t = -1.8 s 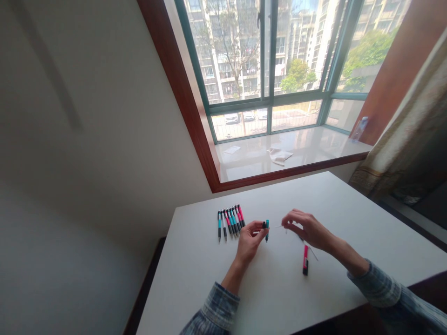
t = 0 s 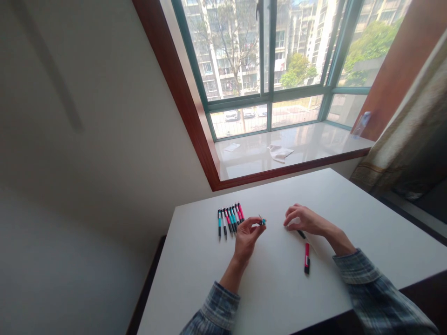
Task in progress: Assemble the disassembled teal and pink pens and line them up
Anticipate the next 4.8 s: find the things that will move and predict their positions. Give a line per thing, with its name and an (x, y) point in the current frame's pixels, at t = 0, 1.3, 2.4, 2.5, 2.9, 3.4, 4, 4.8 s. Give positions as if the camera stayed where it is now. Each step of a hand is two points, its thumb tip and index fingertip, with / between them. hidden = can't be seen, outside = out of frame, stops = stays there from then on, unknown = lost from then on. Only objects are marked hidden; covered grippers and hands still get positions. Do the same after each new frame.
teal pen barrel: (263, 222) (268, 223) (271, 223) (271, 223) (271, 223) (271, 224) (276, 223) (267, 222)
black grip tip of teal pen: (261, 223) (265, 222) (266, 223) (266, 223) (268, 222) (267, 223) (269, 224) (290, 199)
small spring of teal pen: (286, 228) (285, 204) (280, 211) (279, 213) hidden hidden hidden hidden
left hand: (266, 225)/(264, 221) (269, 225)/(269, 223) (270, 226)/(271, 224) (270, 226)/(271, 224) (271, 227)/(272, 225) (272, 227)/(272, 225) (275, 229)/(274, 227) (268, 224)/(267, 223)
right hand: (286, 228)/(285, 228) (288, 202)/(284, 201) (282, 211)/(278, 205) (281, 213)/(277, 207) (277, 218)/(275, 219) (276, 218)/(275, 220) (272, 229)/(269, 224) (293, 196)/(288, 195)

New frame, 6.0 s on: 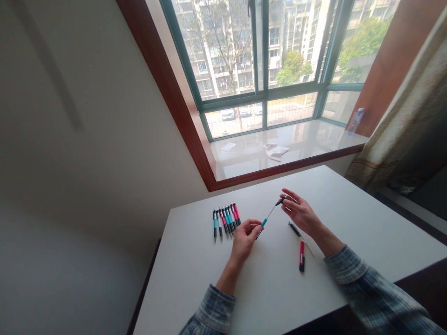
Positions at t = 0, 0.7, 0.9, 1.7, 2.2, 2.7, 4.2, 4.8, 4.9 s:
black grip tip of teal pen: (279, 201) (276, 207) (273, 211) (270, 215) stops
right hand: (285, 200)/(283, 190) (280, 206)/(277, 195) (277, 211)/(273, 201) (274, 212)/(273, 213) (273, 214)/(277, 219) (276, 213)/(274, 213) (273, 216)/(275, 218) (274, 216)/(270, 214) (273, 216)/(273, 217)

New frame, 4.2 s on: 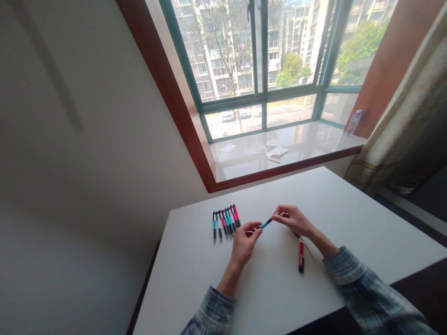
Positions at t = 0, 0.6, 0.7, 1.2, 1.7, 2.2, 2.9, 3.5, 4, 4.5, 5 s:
teal pen barrel: (265, 224) (265, 224) (265, 224) (266, 223) (268, 225) (270, 222) (260, 214) (256, 210) (243, 212) (238, 214) (238, 211)
black grip tip of teal pen: (270, 221) (270, 218) (270, 220) (271, 219) (272, 221) (279, 211) (272, 210) (268, 208) (248, 215) (241, 222) (241, 218)
left hand: (264, 229)/(264, 225) (263, 227)/(264, 225) (265, 228)/(265, 226) (265, 228)/(266, 225) (268, 230)/(267, 226) (264, 234)/(268, 223) (244, 218)/(248, 216) (245, 222)/(242, 215) (249, 230)/(253, 241) (230, 226)/(231, 238) (235, 226)/(236, 238)
right hand: (272, 217)/(275, 219) (274, 218)/(269, 215) (273, 217)/(272, 219) (273, 216)/(271, 215) (271, 218)/(280, 222) (280, 204)/(285, 213) (278, 209)/(276, 207) (275, 210)/(274, 207) (252, 221)/(249, 222) (246, 230)/(243, 233) (266, 213)/(262, 215)

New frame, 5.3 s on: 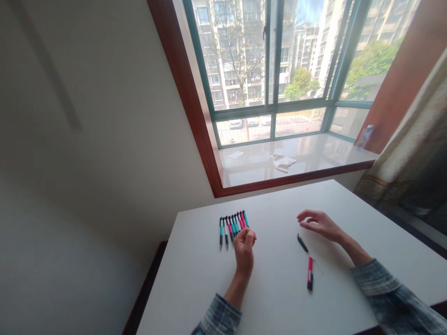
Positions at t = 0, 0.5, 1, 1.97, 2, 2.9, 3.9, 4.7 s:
black grip tip of pink pen: (302, 243) (302, 243) (302, 243) (294, 234) (293, 232) (269, 232) stops
left hand: (252, 231)/(252, 243) (256, 229)/(257, 241) (259, 228)/(260, 239) (262, 228)/(264, 240) (265, 230)/(265, 238) (272, 233)/(274, 228) (273, 233)/(272, 233) (275, 234)/(274, 234)
right hand: (300, 222)/(298, 220) (305, 237)/(296, 224) (310, 248)/(299, 232) (294, 234)/(293, 231) (294, 232)/(292, 230) (298, 237)/(301, 234) (280, 231)/(279, 228) (280, 232)/(279, 232)

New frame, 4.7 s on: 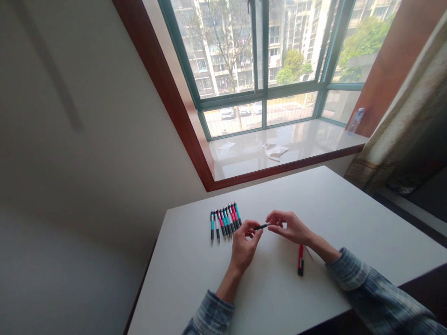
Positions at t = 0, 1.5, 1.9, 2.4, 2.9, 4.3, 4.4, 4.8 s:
pink pen barrel: (300, 260) (300, 260) (300, 260) (300, 260) (289, 251) (263, 234) stops
left hand: (263, 229)/(262, 228) (264, 230)/(261, 227) (261, 228)/(259, 225) (257, 225)/(258, 218) (262, 230)/(260, 223) (265, 233)/(264, 229) stops
right hand: (268, 226)/(268, 225) (266, 230)/(270, 239) (268, 226)/(267, 239) (305, 254)/(299, 250) (291, 247)/(291, 246) (302, 246)/(304, 248) (302, 247)/(304, 250) (293, 233)/(295, 237)

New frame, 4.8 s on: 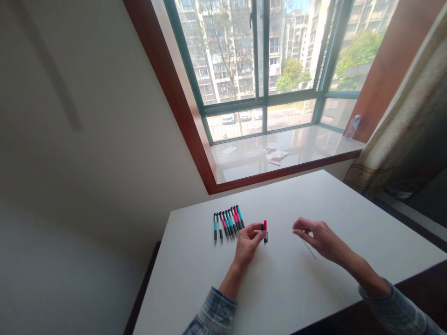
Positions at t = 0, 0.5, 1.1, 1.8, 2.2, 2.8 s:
thin ink refill of pink pen: (309, 249) (309, 249) (309, 249) (307, 233) (281, 210) (263, 213)
small spring of pink pen: (293, 230) (271, 221) (293, 226) (293, 228) (293, 228) hidden
right hand: (295, 231)/(296, 235) (273, 221)/(271, 222) (294, 225)/(294, 227) (313, 232)/(315, 238) (287, 213)/(284, 212) (270, 212)/(270, 211)

